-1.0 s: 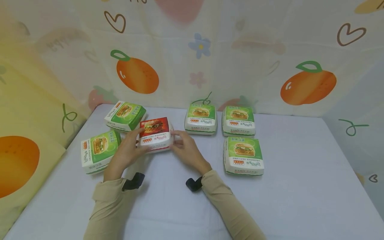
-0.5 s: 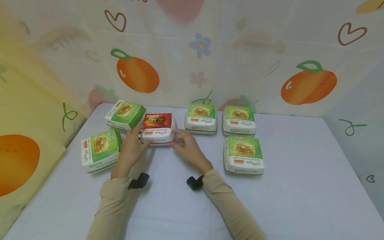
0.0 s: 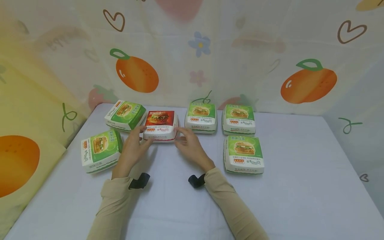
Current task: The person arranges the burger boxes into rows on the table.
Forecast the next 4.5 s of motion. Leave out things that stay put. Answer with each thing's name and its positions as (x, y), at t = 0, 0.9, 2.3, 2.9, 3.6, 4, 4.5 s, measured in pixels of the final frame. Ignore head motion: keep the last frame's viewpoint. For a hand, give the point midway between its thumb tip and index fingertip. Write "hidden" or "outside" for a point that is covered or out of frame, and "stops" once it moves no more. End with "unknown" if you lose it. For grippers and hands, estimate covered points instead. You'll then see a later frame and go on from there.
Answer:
red and white burger box: (160, 125) (162, 121) (163, 116) stops
left hand: (146, 133) (148, 132) (151, 133) (151, 133) (149, 131) (146, 131) (132, 130)
right hand: (172, 135) (170, 136) (169, 138) (169, 138) (168, 138) (166, 137) (156, 144)

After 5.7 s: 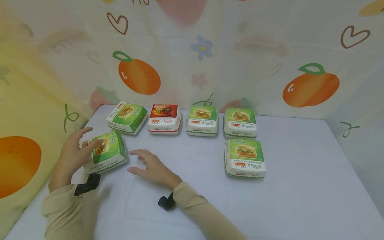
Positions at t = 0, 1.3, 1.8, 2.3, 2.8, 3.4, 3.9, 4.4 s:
green and white burger box: (105, 152) (111, 155) (123, 154) (137, 151) (146, 150) (162, 152) (172, 154) (179, 156)
left hand: (94, 133) (99, 143) (108, 144) (121, 143) (130, 148) (145, 153) (155, 156) (160, 158)
right hand: (126, 160) (123, 162) (135, 157) (147, 153) (157, 149) (174, 149) (184, 149) (189, 150)

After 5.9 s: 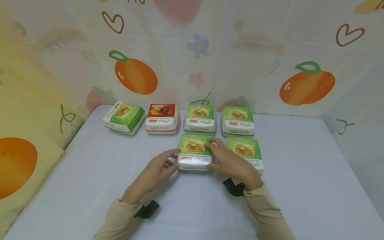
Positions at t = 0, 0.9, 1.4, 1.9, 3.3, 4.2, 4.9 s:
left hand: (177, 158) (178, 158) (178, 158) (177, 158) (172, 155) (170, 155) (147, 142)
right hand: (201, 155) (203, 155) (203, 155) (203, 155) (204, 154) (202, 153) (173, 147)

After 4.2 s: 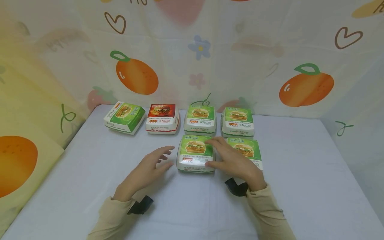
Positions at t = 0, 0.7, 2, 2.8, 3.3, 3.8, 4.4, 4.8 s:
green and white burger box: (125, 117) (125, 117) (125, 117) (125, 117) (125, 118) (124, 120) (124, 124) (121, 127)
left hand: (170, 155) (147, 142) (112, 125) (103, 119) (107, 118) (107, 121) (106, 125) (104, 129)
right hand: (202, 153) (174, 147) (137, 140) (129, 132) (128, 131) (127, 131) (128, 135) (127, 137)

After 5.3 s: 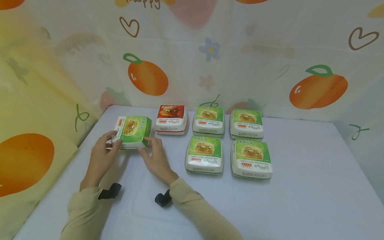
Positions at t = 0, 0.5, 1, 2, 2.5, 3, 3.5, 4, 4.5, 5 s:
green and white burger box: (131, 132) (135, 137) (138, 143) (139, 143) (139, 145) (141, 150) (141, 153) (142, 154) (144, 153) (147, 151)
left hand: (116, 135) (120, 141) (122, 148) (124, 147) (123, 149) (127, 160) (128, 165) (127, 158) (129, 160) (133, 158)
right hand: (139, 142) (144, 147) (145, 151) (147, 151) (147, 152) (151, 150) (154, 150) (155, 149) stops

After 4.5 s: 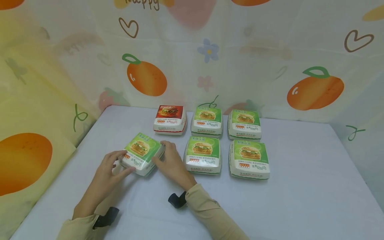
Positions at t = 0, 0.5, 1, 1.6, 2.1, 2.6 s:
green and white burger box: (142, 153) (146, 151) (151, 150) (158, 148) stops
left hand: (127, 160) (132, 159) (136, 158) (143, 157) unknown
right hand: (154, 148) (155, 151) (159, 153) (163, 152) stops

